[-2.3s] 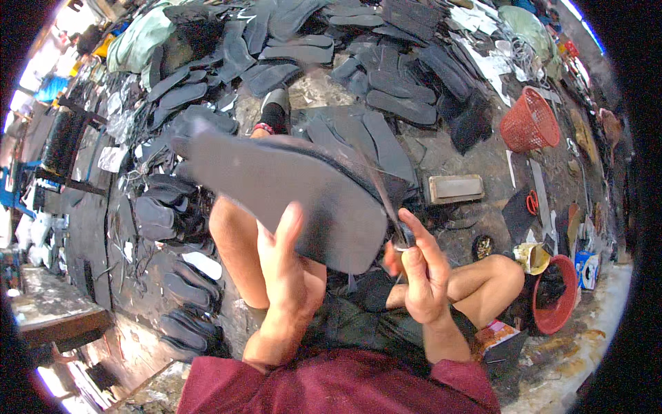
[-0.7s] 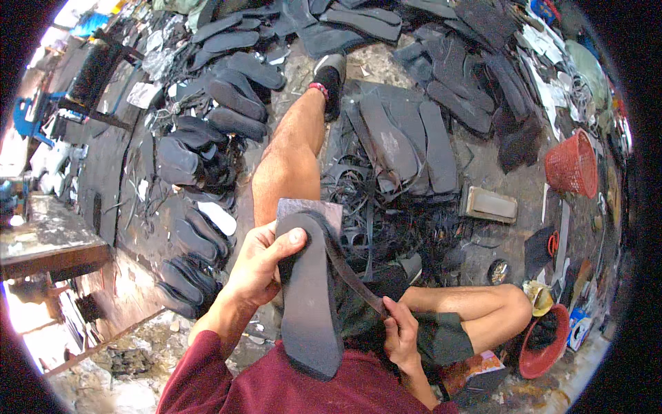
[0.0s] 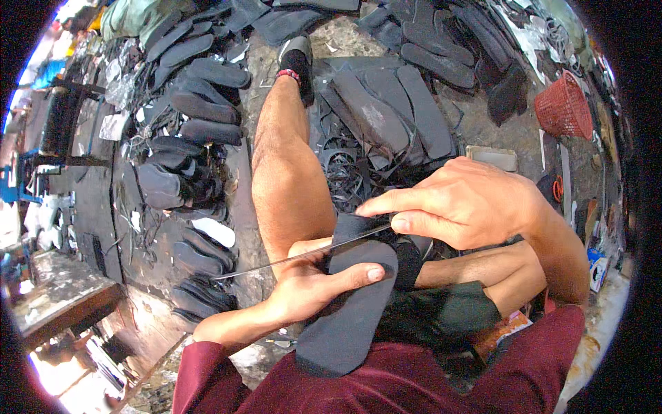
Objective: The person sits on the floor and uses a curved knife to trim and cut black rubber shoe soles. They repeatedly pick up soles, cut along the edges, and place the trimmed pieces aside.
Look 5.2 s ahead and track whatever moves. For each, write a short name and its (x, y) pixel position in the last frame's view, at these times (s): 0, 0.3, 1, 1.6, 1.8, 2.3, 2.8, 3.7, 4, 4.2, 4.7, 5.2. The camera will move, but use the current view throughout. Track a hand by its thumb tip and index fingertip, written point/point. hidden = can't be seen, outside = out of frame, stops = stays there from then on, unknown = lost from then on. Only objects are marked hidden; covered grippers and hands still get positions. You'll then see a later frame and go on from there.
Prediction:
curved knife with wooden handle: (326, 248) (401, 137) (383, 250) (317, 115) (373, 74) (519, 103) (499, 155) (476, 131) (542, 138) (486, 136) (395, 258) (387, 168)
black rubber shoe sole: (350, 302) (290, 216) (331, 202) (318, 204) (317, 222) (402, 190) (177, 6) hidden hidden hidden hidden hidden
black rubber sole with white scuff: (367, 114) (367, 114) (367, 114) (367, 114) (367, 114) (367, 114) (367, 114) (384, 108) (420, 156) (376, 175) (317, 232) (356, 236)
left hand: (376, 275)/(372, 254) (334, 247)/(350, 196) (346, 243)/(345, 229) (351, 272)/(348, 237) (306, 273)/(345, 266) (351, 265)/(368, 236) (154, 45)/(181, 41) (422, 151)/(369, 110) (388, 164)/(368, 117) (396, 186)/(369, 155) (327, 231)/(314, 210) (355, 268)/(340, 209)
right hand: (406, 227)/(372, 205) (478, 234)/(458, 204) (444, 295)/(440, 276) (370, 184)/(365, 152) (401, 145)/(396, 111) (461, 138)/(462, 127) (472, 173)/(470, 165) (431, 191)/(442, 167) (457, 208)/(460, 185) (437, 226)/(437, 191) (452, 288)/(444, 272) (393, 205)/(390, 169)

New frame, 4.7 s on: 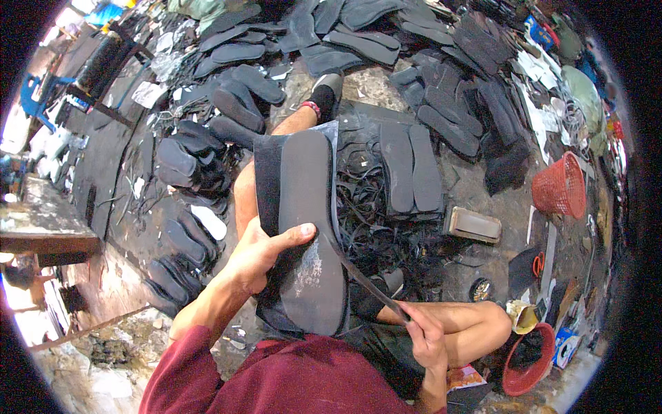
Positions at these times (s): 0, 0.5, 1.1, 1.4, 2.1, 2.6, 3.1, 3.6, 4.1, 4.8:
curved knife with wooden handle: (364, 282) (373, 197) (341, 260) (322, 221) (504, 163) (593, 232) (620, 217) (474, 155) (425, 222) (368, 243)
black rubber sole with white scuff: (305, 230) (335, 239) (293, 277) (293, 270) (364, 264) (494, 255) (567, 186) (425, 177) (393, 168) (343, 215)
left hand: (313, 228)/(307, 216) (327, 262)/(328, 219) (306, 246)/(305, 229) (316, 256)/(310, 235) (338, 204)/(374, 204) (357, 227)/(364, 268) (332, 228)/(334, 205) (409, 169)/(431, 193) (396, 181)/(390, 168) (341, 249)/(344, 220)
right hand: (410, 321)/(405, 304) (371, 227)/(376, 198) (373, 301)/(373, 281) (391, 253)/(389, 214) (474, 247)/(469, 225) (562, 277)/(562, 260) (610, 247)/(608, 230) (496, 237)/(482, 215) (412, 286)/(422, 264) (392, 307)/(396, 284)

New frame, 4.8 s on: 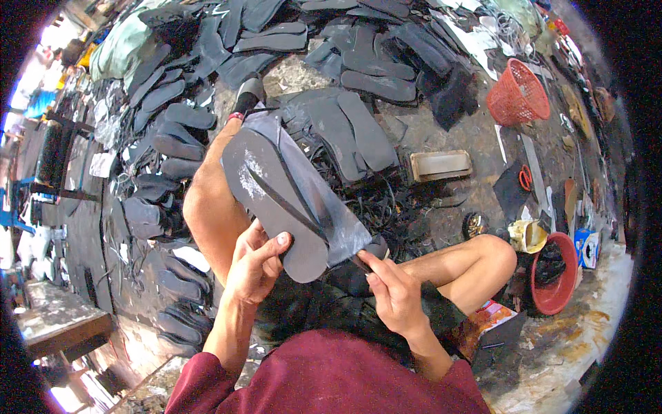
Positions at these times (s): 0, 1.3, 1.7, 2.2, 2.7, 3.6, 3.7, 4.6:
curved knife with wooden handle: (321, 223) (269, 242) (221, 238) (291, 130) (351, 251) (363, 130) (395, 150) (420, 140)
black rubber sole with white scuff: (277, 205) (249, 282) (258, 281) (241, 204) (261, 201) (254, 242) (272, 268) (355, 189)
left hand: (288, 238)/(288, 209) (236, 247)/(246, 235) (263, 260)/(269, 245) (255, 209)/(269, 193) (263, 214)/(269, 204) (257, 263)/(257, 236) (284, 260)/(275, 248) (313, 255)/(318, 236)
right hand: (370, 276)/(364, 253) (338, 273)/(324, 252) (312, 232)/(281, 210) (375, 253)/(363, 206) (393, 288)/(386, 271) (392, 200)/(386, 175) (406, 208)/(395, 186) (385, 179)/(390, 179)

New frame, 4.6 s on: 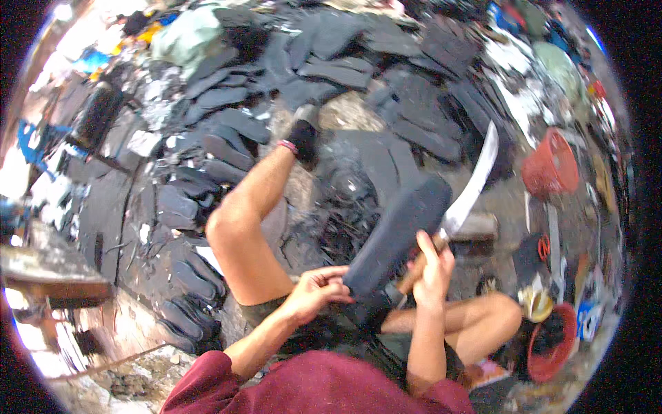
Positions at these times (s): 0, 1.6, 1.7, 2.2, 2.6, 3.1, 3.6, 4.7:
curved knife with wooden handle: (462, 205) (480, 247) (477, 246) (478, 240) (391, 265) (371, 292) (331, 198) (388, 166)
black rubber two-sole sheet: (391, 166) (391, 166) (398, 202) (378, 157) (323, 189) (332, 217) (344, 203) (337, 280)
left hand: (344, 287)/(351, 271) (385, 181)/(406, 168) (386, 181)/(404, 171) (325, 147)/(324, 122) (300, 208)/(299, 201) (316, 240)/(308, 227) (329, 238)/(318, 225) (336, 264)/(319, 223)
right hand: (425, 234)/(429, 234) (447, 267)/(447, 262) (445, 266)/(445, 261) (445, 263)/(447, 255) (408, 323)/(412, 303) (386, 317)/(386, 301) (333, 263)/(337, 247) (354, 262)/(372, 225)

